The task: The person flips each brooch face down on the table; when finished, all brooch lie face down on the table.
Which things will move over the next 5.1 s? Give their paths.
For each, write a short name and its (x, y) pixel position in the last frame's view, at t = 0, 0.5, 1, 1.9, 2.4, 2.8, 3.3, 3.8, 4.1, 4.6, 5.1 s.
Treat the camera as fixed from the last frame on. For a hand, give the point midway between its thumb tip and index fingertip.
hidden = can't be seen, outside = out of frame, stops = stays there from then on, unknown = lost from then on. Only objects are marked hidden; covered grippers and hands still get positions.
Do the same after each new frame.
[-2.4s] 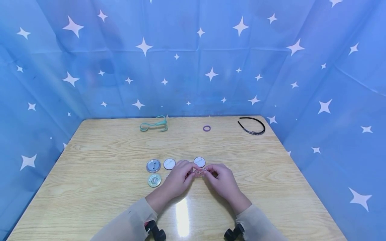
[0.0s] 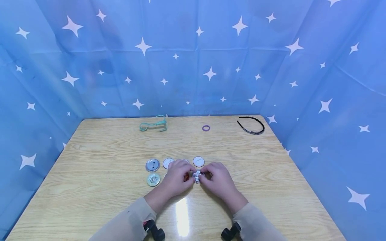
left hand: (200, 176) (194, 175) (181, 175) stops
right hand: (205, 176) (200, 173) (191, 177) (189, 178) (187, 178) (186, 177) (187, 177) (187, 176) stops

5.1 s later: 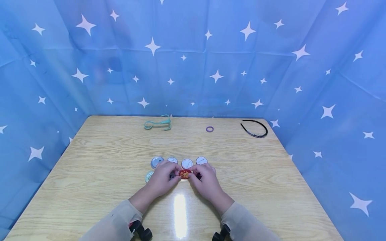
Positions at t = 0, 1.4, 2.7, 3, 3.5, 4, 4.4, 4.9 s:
left hand: (185, 176) (185, 176) (185, 178) (185, 177) (183, 174) (175, 173) (165, 173) (169, 175)
right hand: (193, 174) (190, 178) (190, 181) (190, 181) (187, 177) (177, 177) stops

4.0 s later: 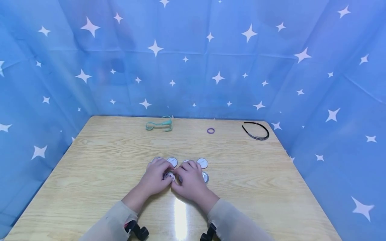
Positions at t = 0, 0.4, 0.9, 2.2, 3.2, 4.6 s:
left hand: (176, 173) (166, 173) (169, 176) stops

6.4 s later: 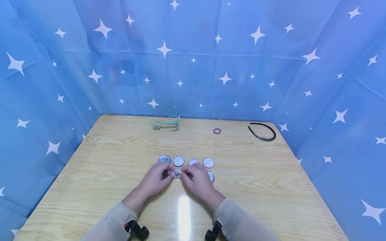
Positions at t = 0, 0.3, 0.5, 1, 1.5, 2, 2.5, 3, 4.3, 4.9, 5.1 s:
left hand: (178, 175) (178, 175) (178, 176) (178, 176) (180, 176) (180, 178) (179, 178) (179, 174) (161, 177) stops
right hand: (185, 173) (185, 173) (185, 173) (184, 174) (183, 175) (183, 177) (183, 177) (183, 178) (167, 176) stops

